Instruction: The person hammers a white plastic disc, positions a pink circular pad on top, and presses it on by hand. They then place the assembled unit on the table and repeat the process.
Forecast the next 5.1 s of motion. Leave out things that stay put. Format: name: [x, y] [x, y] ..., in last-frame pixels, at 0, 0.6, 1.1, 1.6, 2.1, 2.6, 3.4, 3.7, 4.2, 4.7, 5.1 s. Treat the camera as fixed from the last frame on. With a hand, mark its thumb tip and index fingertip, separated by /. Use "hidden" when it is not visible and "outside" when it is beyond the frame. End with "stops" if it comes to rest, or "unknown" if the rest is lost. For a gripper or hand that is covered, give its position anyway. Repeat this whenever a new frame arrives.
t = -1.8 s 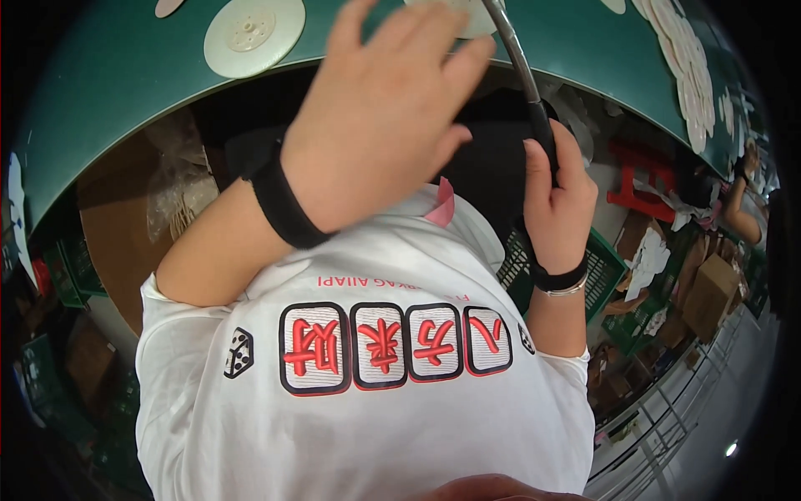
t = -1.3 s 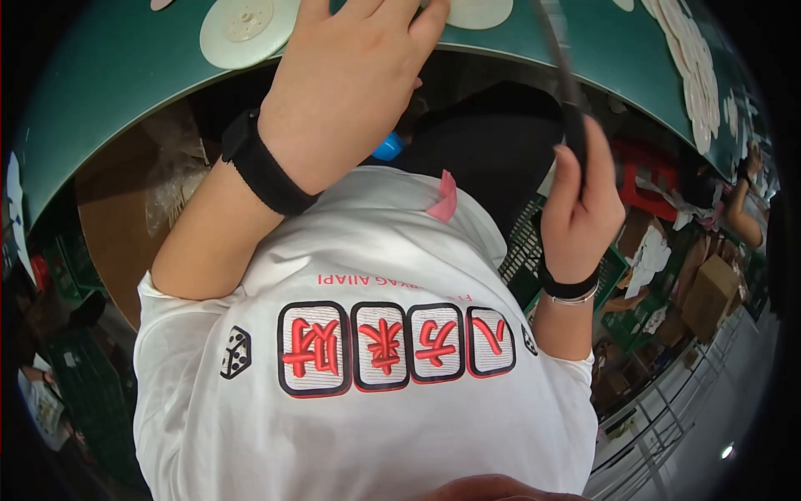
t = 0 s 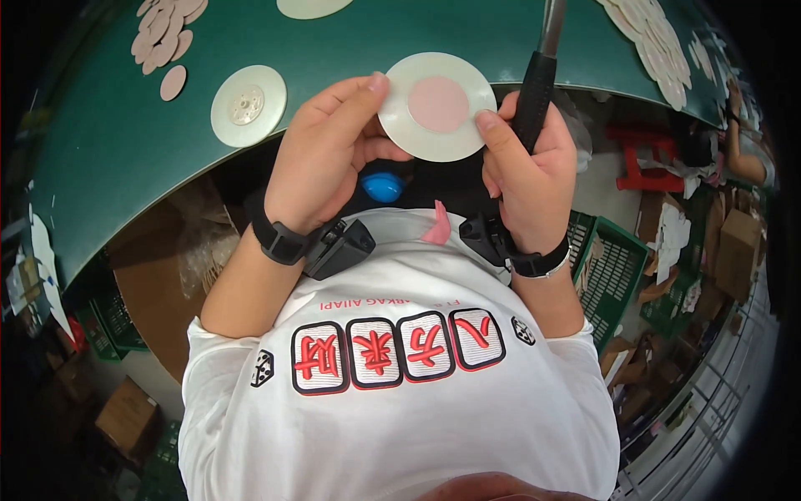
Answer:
mallet with black grip: [547, 44] [545, 51] [700, 70] [534, 9] [518, 3] [529, 23] [428, 106] [430, 104] [420, 107] [443, 116] [438, 111]
white plastic disc with pink pad: [437, 106] [440, 128] [636, 13] hidden hidden hidden hidden hidden hidden hidden hidden
white plastic disc with pink pad: [248, 105] [248, 105] [248, 105] [245, 105] [243, 73] [328, 60] [329, 61] [326, 63] [338, 58] [345, 59] [338, 63]
left hand: [394, 85]/[411, 88] [422, 118]/[443, 120] [309, 125]/[317, 107] [238, 148]/[227, 109] [219, 108]/[226, 79] [318, 112]/[321, 72] [337, 121]/[320, 77] [337, 121]/[321, 78] [367, 163]/[352, 97] [344, 146]/[331, 81] [366, 170]/[349, 101]
right hand: [480, 116]/[496, 115] [476, 137]/[492, 121] [634, 45]/[644, 56] [499, 44]/[505, 56] [474, 43]/[481, 56] [485, 54]/[487, 61] [466, 194]/[473, 175] [462, 183]/[473, 160] [456, 173]/[460, 161] [486, 188]/[487, 172] [472, 178]/[480, 166]

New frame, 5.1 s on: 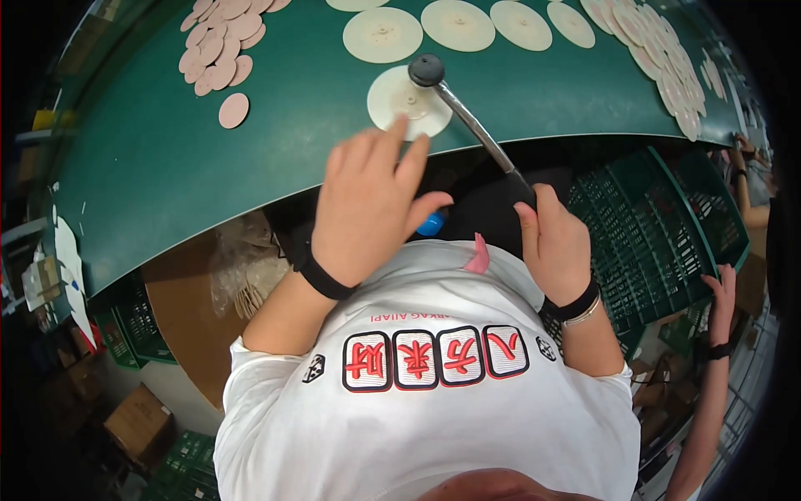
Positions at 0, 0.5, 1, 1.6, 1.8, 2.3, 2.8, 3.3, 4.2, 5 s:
mallet with black grip: [491, 147] [531, 135] [487, 147] [505, 144] [498, 152] [572, 142] [507, 157] [508, 166] [574, 128] [547, 97]
white plastic disc with pink pad: [409, 103] [410, 99] [407, 101] [411, 99] [412, 99] [434, 94] [420, 105] [415, 103] [441, 129] [459, 176]
left hand: [435, 201]/[422, 139] [410, 172]/[389, 108] [426, 183]/[402, 124] [416, 181]/[400, 120] [431, 191]/[410, 129] [424, 168]/[407, 106] [432, 190]/[410, 129] [422, 187]/[401, 124] [418, 160]/[412, 139] [437, 161]/[453, 164]
right hand: [522, 206]/[528, 195] [532, 215]/[538, 201] [515, 207]/[524, 202] [530, 213]/[539, 205] [531, 210]/[537, 202] [549, 209]/[557, 204] [524, 222]/[535, 214] [537, 233]/[547, 223] [534, 209]/[544, 202] [501, 176]/[515, 165]

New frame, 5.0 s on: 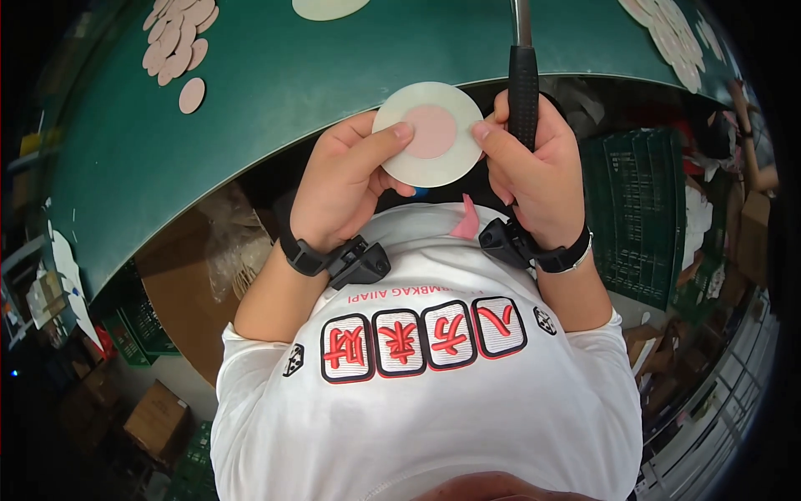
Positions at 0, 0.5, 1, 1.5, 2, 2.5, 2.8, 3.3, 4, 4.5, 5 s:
mallet with black grip: [522, 38] [681, 45] [619, 26] [583, 45] [440, 80] [446, 73] [478, 60] [459, 76] [470, 91] [578, 49] [495, 85]
white plastic disc with pink pad: [428, 133] [597, 8] hidden hidden hidden hidden hidden hidden hidden hidden hidden
white plastic disc with pink pad: [329, 4] [329, 4] [329, 4] [354, 55] [348, 62] [349, 58] [358, 53] [358, 62] [364, 60] [378, 59] [391, 60]
left hand: [400, 118]/[423, 121] [381, 140]/[405, 128] [383, 93]/[374, 62] [380, 132]/[351, 71] [381, 142]/[363, 79] [409, 155]/[384, 80] [376, 130]/[346, 70] [409, 158]/[383, 93] [388, 138]/[352, 74] [395, 118]/[360, 58] [428, 135]/[395, 59]
right hand: [475, 129]/[492, 117] [624, 43]/[631, 53] [580, 51]/[582, 60] [583, 119]/[567, 115] [495, 144]/[504, 130] [491, 132]/[503, 121] [510, 136]/[518, 127] [502, 138]/[511, 129] [501, 158]/[516, 152] [530, 150]/[538, 141] [517, 156]/[528, 149]

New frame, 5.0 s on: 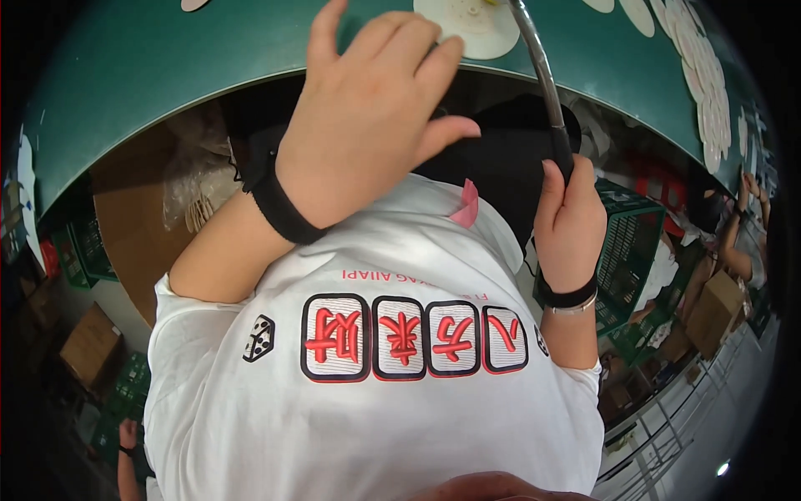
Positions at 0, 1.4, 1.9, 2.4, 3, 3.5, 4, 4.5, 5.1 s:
mallet with black grip: [548, 88] [600, 104] [630, 46] [615, 57] [726, 137] [665, 54] [664, 59] [666, 61] [673, 65]
white plastic disc with pink pad: [469, 19] [460, 23] [479, 77] [468, 103] hidden hidden hidden hidden hidden
white plastic disc with pink pad: [636, 11] [636, 11] [636, 11] [636, 11] [636, 11] [636, 11] [618, 1] [558, 15] [558, 15]
left hand: [475, 111]/[474, 20] [466, 49]/outside [448, 44]/[454, 53] [459, 81]/[468, 84] [454, 140]/[465, 137] [522, 58]/[541, 11] [589, 13]/outside [473, 41]/outside [531, 105]/[544, 24]
right hand: [545, 163]/[556, 160] [560, 191]/[560, 192] [540, 116]/[554, 116] [532, 117]/[546, 122] [693, 95]/[692, 111] [638, 65]/[627, 73] [635, 67]/[622, 74] [636, 71]/[622, 76] [654, 86]/[634, 81]

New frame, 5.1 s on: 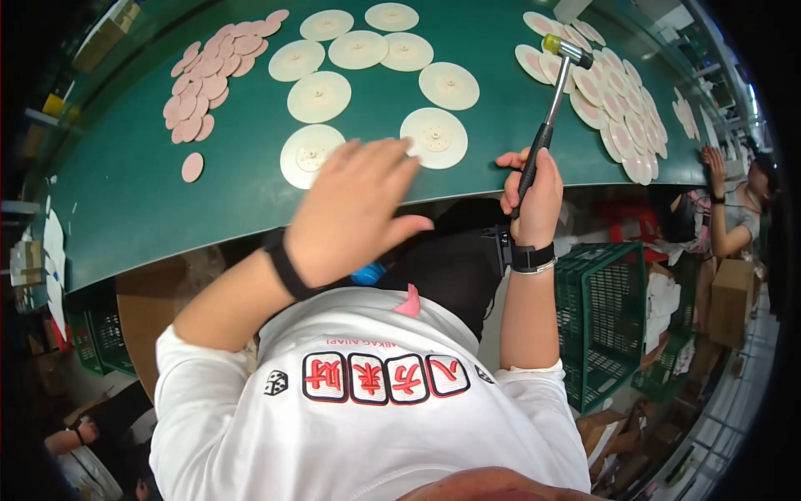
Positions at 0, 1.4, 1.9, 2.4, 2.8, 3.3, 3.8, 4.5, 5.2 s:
mallet with black grip: [549, 119] [507, 187] [491, 204] [528, 192] [508, 201] [518, 199] [504, 210] [507, 225] [591, 175]
white plastic disc with pink pad: [433, 138] [439, 156] [436, 151] [446, 152] [446, 151] [446, 155] [450, 165] [449, 159] [477, 221]
left hand: [417, 223]/[411, 158] [428, 217]/[426, 157] [426, 231]/[432, 176] [416, 214]/[431, 159] [424, 224]/[442, 169] [425, 223]/[436, 165] [447, 266]/[466, 203] [417, 216]/[433, 166] [461, 216]/[465, 195]
right hand: [539, 151]/[520, 157] [507, 257]/[516, 227] [501, 260]/[508, 233] [517, 260]/[529, 234] [512, 261]/[522, 236] [519, 264]/[529, 239] [511, 266]/[519, 240] [516, 286]/[527, 262] [508, 230]/[530, 231]

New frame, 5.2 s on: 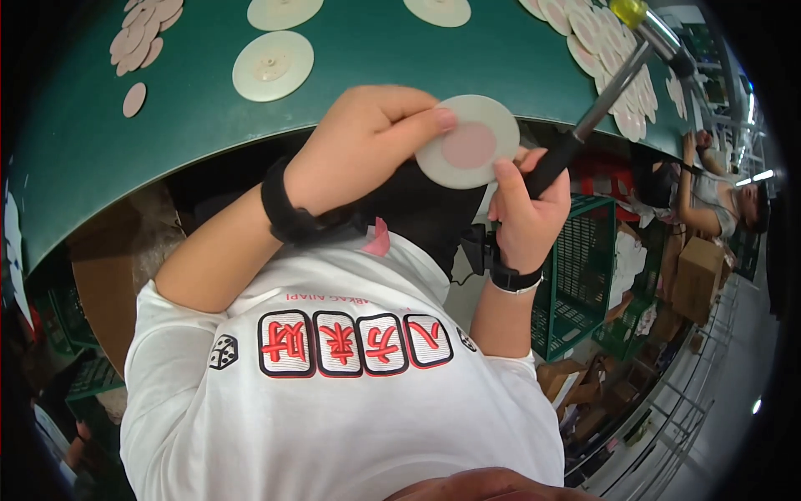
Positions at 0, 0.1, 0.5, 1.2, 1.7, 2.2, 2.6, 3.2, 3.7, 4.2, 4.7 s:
mallet with black grip: [598, 113] [589, 103] [568, 95] [543, 91] [621, 106] [509, 76] [362, 101] [373, 97] [435, 94] [429, 87] [388, 122]
white plastic disc with pink pad: [467, 142] [455, 146] [465, 144] [456, 151] [547, 81] hidden hidden hidden hidden hidden hidden
white plastic disc: [273, 65] [273, 65] [273, 65] [273, 65] [273, 65] [280, 67] [276, 71] [277, 76] [279, 74] [286, 81] [288, 87]
left hand: [452, 132]/[456, 111] [433, 115]/[441, 130] [388, 127]/[407, 145] unknown
right hand: [501, 156]/[524, 161] [496, 157]/[517, 159] [506, 145]/[520, 146] [498, 143]/[505, 140] [574, 101]/[573, 108] [491, 147]/[483, 138] [400, 167]/[403, 134] [411, 173]/[414, 142] [435, 191]/[445, 157] [441, 181]/[446, 148] [425, 197]/[430, 163]

